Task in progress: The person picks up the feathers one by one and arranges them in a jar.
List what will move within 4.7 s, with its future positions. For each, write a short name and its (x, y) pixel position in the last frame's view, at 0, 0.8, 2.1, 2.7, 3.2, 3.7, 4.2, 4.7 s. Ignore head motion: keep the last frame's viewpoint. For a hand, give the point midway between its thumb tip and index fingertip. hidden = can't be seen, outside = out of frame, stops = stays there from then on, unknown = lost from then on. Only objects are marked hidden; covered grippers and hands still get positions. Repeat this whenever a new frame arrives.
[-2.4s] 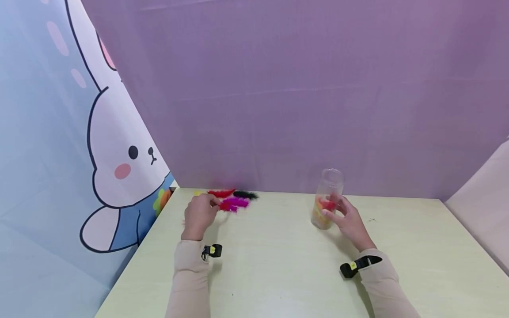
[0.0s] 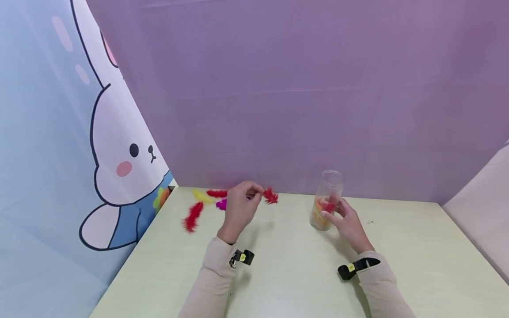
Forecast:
small red feather: (270, 196) (286, 186) (323, 162) (329, 170) (330, 178) (324, 205) stops
left hand: (261, 192) (277, 180) (313, 155) (321, 166) (324, 173) (321, 176) (299, 188) (267, 200)

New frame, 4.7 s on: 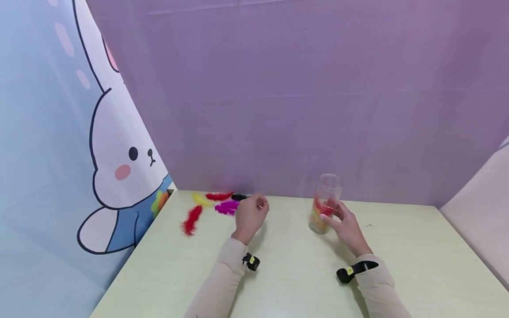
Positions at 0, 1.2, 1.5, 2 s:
left hand: (265, 203) (231, 213) (231, 215) (226, 216)

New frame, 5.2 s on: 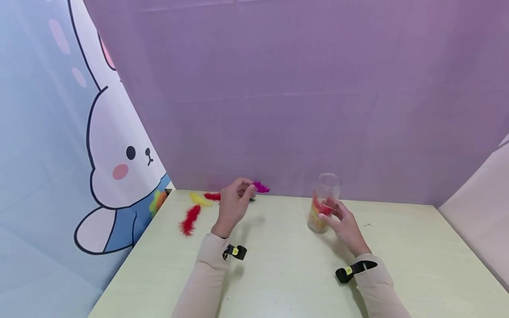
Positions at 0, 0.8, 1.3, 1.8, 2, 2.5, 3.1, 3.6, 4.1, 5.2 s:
magenta feather: (261, 187) (287, 183) (302, 174) (315, 170) (319, 170) (323, 175) (323, 180) (325, 203) stops
left hand: (254, 186) (279, 182) (294, 171) (307, 166) (312, 167) (317, 171) (320, 177) (319, 179) (308, 186) (253, 204)

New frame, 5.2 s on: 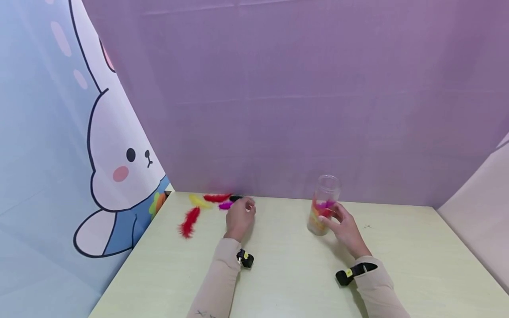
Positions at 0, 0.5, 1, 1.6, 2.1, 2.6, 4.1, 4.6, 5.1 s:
magenta feather: (227, 206) (227, 206) (227, 206) (235, 206) (239, 205) (238, 198) (260, 181) (269, 180) (278, 182)
left hand: (253, 207) (243, 209) (242, 209) (239, 211) (237, 209) (234, 201) (250, 184) (258, 183) (267, 184)

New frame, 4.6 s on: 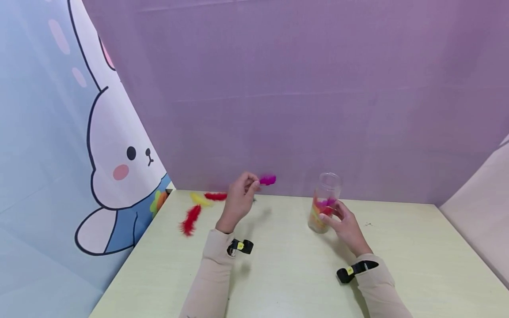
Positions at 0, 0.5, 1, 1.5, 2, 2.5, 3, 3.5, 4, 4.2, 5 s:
magenta feather: (268, 180) (277, 182) (288, 181) (301, 182) (311, 175) (318, 176) (325, 167) (326, 175) (324, 187) (325, 188) (330, 192)
left hand: (258, 183) (267, 183) (277, 184) (290, 184) (299, 176) (310, 171) (314, 163) (317, 172) (317, 181) stops

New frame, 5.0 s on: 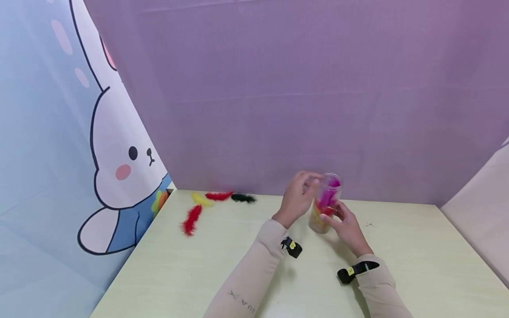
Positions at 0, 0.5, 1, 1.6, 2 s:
left hand: (319, 179) (293, 193) (265, 201) (250, 203) (250, 201)

